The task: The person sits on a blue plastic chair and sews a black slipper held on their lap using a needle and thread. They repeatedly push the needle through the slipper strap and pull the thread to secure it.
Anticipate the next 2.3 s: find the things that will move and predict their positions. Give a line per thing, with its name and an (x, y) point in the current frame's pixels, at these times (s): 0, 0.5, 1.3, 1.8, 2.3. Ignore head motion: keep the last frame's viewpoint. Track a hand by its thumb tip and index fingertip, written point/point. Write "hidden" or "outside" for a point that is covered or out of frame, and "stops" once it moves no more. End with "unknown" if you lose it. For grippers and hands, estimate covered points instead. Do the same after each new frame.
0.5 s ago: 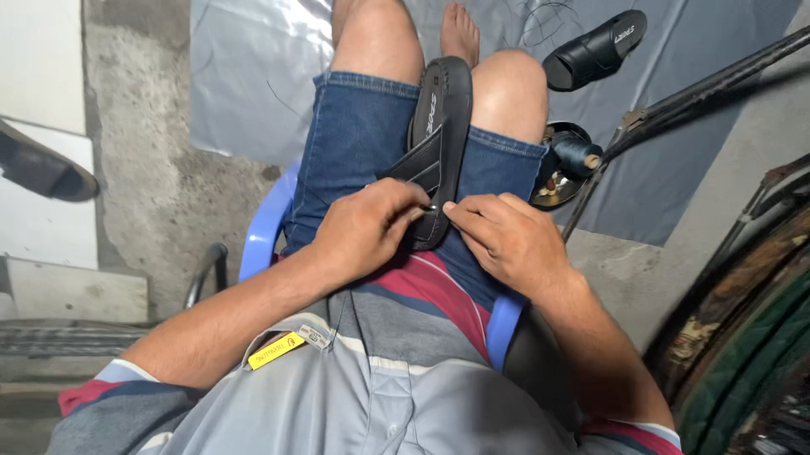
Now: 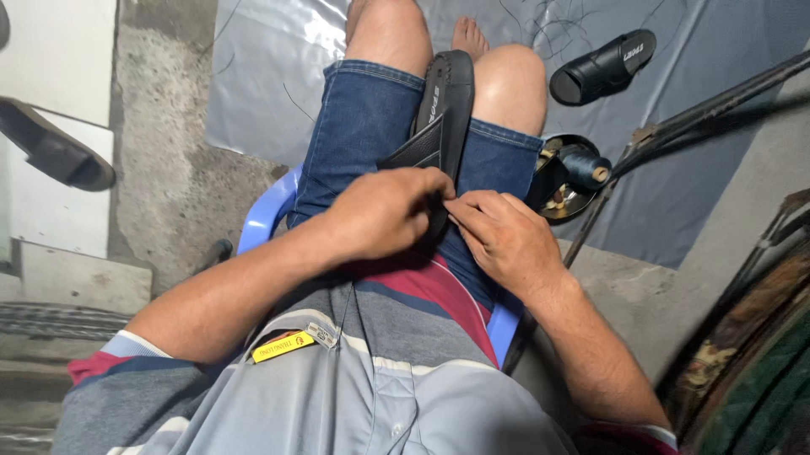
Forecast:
sewing awl with yellowish handle: hidden (504, 215) (465, 212) (722, 214) (477, 202)
dark sewing thread: hidden hidden (408, 200) (491, 188) (363, 241)
left hand: (427, 213)/(447, 194) (408, 199)/(415, 181) (378, 236)/(384, 201) (363, 206)/(374, 199) (333, 267)/(351, 284)
right hand: (456, 218)/(446, 205) (467, 219)/(469, 196) (432, 210)/(424, 207) (775, 179)/(786, 173) (449, 191)/(448, 186)

